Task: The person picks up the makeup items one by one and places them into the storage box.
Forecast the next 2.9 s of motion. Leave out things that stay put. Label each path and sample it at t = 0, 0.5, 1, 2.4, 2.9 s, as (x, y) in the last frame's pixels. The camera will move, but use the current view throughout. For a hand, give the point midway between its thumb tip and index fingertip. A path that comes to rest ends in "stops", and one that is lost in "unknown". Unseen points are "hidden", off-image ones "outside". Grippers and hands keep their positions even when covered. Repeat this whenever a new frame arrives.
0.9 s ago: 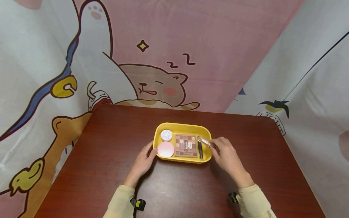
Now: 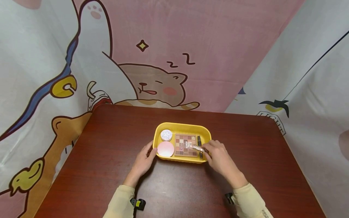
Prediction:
slim pink lip gloss tube: (197, 148) (193, 151) (191, 152) (190, 158) (191, 158)
right hand: (207, 151) (203, 153) (200, 153) (199, 155) (201, 153)

